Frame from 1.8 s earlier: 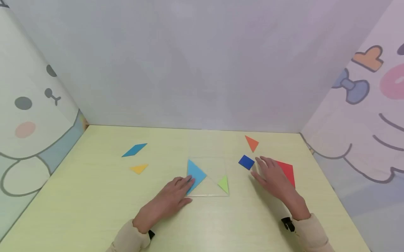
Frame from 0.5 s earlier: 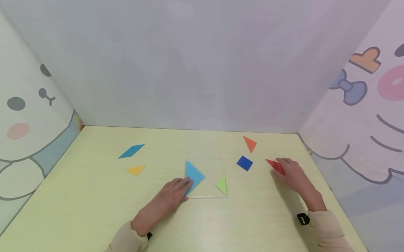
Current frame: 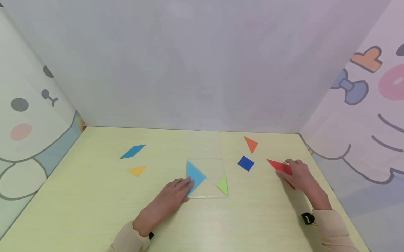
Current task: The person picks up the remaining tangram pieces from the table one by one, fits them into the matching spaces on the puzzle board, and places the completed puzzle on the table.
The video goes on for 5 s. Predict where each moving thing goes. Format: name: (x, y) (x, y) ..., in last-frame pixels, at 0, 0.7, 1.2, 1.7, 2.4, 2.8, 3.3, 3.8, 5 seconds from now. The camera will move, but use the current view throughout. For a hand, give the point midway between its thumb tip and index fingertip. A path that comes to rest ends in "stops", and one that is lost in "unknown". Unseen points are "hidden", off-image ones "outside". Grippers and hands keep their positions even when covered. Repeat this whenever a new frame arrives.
large red triangle tangram piece: (284, 171) (285, 171) (284, 172) (284, 172) (284, 172) (284, 173) (280, 173) (275, 172) (257, 173)
right hand: (285, 170) (288, 171) (287, 171) (288, 172) (289, 169) (288, 169) (287, 168) (281, 167) (262, 166)

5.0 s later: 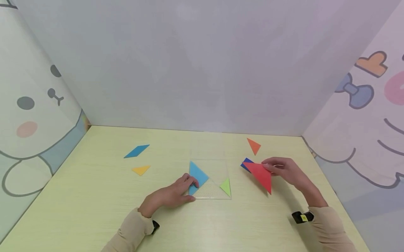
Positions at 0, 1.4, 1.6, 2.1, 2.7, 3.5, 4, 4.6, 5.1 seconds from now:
large red triangle tangram piece: (261, 174) (238, 179) (235, 180) (229, 185) (223, 188) (216, 191) (212, 191) stops
right hand: (266, 168) (240, 172) (237, 173) (229, 177) (222, 180) (212, 183) (208, 184) stops

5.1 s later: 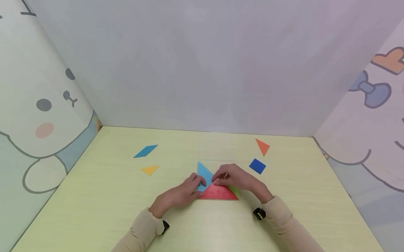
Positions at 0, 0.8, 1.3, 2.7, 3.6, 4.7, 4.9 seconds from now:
left hand: (204, 193) (204, 193) (204, 193) (201, 190) (193, 179) (178, 163) (174, 159)
right hand: (214, 186) (215, 187) (217, 190) (224, 197) (235, 200) stops

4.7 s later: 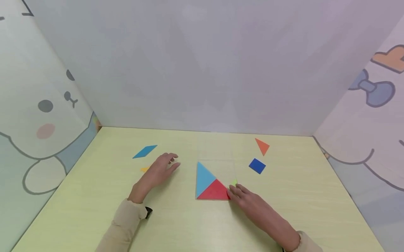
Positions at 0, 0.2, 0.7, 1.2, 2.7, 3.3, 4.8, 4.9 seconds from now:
left hand: (177, 163) (174, 160) (169, 154) (164, 151) (152, 146) (148, 148) stops

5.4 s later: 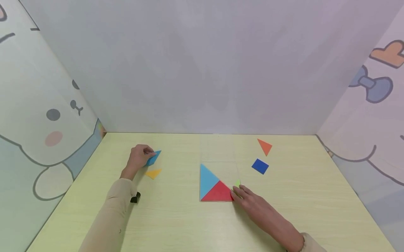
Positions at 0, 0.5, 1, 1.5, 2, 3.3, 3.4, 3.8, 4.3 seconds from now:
blue parallelogram tangram piece: (151, 158) (155, 159) (161, 159) (170, 158) (179, 159) (200, 162) (201, 162) (206, 163) (212, 164)
left hand: (152, 154) (156, 154) (163, 153) (173, 154) (183, 156) (204, 160) (206, 160) (211, 161) (218, 163)

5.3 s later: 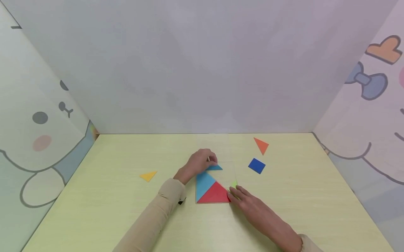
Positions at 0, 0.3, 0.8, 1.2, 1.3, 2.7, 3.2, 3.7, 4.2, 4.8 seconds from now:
left hand: (217, 166) (217, 165) (216, 167) (216, 169) (216, 169) (215, 172) (216, 177) stops

